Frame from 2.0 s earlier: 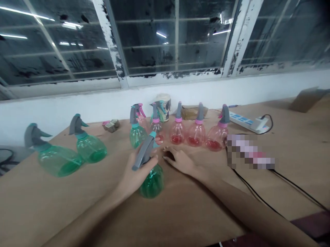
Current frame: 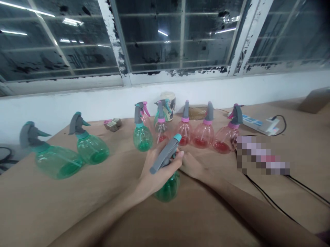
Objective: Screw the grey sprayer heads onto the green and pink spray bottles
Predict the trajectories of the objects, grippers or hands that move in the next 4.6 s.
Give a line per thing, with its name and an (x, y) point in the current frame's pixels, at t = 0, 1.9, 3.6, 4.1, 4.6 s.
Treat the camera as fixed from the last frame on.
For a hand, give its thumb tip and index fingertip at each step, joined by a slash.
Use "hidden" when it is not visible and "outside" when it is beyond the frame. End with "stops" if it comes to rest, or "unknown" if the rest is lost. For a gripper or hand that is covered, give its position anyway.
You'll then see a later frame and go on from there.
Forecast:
left hand: (182, 154)/(180, 154) (182, 155)/(180, 154) (182, 156)/(180, 157) (175, 156)/(177, 153) (175, 157)/(177, 154)

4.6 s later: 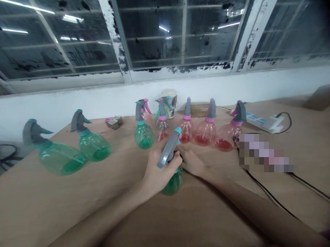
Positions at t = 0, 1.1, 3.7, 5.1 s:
green spray bottle with grey sprayer: (171, 168) (170, 166) hidden (120, 135)
green spray bottle with grey sprayer: (143, 130) (143, 130) (143, 130) (147, 137)
left hand: (176, 154)/(179, 151) (180, 151)/(179, 143) unknown

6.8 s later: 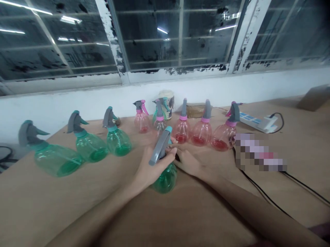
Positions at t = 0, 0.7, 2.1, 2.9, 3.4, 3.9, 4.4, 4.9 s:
left hand: (175, 150)/(177, 150) (173, 152)/(174, 151) (174, 152)/(174, 151) (168, 153)/(170, 152) (171, 152)/(171, 148) (173, 150)/(172, 146) (173, 151)/(173, 141) (173, 151)/(173, 143)

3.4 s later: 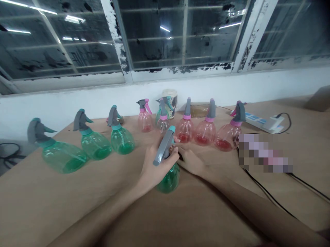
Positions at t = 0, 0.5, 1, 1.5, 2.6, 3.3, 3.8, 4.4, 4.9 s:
green spray bottle with grey sprayer: (168, 167) (167, 167) (167, 166) (168, 166) (167, 168) (167, 168) (167, 168) (167, 165) (145, 136)
left hand: (175, 151)/(175, 147) (178, 149)/(176, 145) (177, 149)/(177, 140) (177, 149)/(177, 141) (178, 150)/(177, 141) (178, 151)/(177, 142) (179, 150)/(178, 147) (176, 148)/(172, 137) (150, 121)/(140, 112)

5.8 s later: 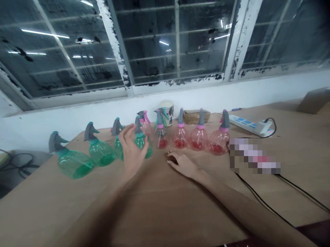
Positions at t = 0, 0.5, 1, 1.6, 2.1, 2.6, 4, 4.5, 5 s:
pink spray bottle with grey sprayer: (161, 133) (161, 133) (163, 133) (161, 148) (154, 169) (149, 167) stops
left hand: (148, 138)/(137, 125) (149, 149)/(148, 147) (164, 126)/(155, 119) (162, 135)/(159, 128) (158, 156)/(157, 156) (155, 156)/(158, 151) (164, 159)/(165, 147) (163, 155)/(162, 154) (164, 155)/(163, 151)

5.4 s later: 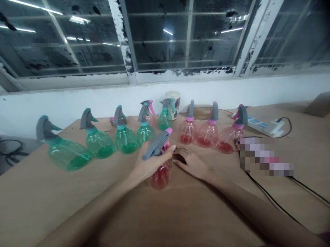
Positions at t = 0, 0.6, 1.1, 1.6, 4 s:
pink spray bottle with grey sprayer: (160, 165) (161, 162) (161, 162) (161, 162) (169, 127)
left hand: (172, 147)/(169, 150) (169, 147)/(167, 147) (169, 147)/(167, 146) (172, 147)/(166, 149) (170, 160)/(164, 146)
right hand: (175, 161)/(172, 155) (175, 161)/(172, 155) (175, 161)/(172, 155) (175, 161)/(172, 155) (181, 115)/(194, 104)

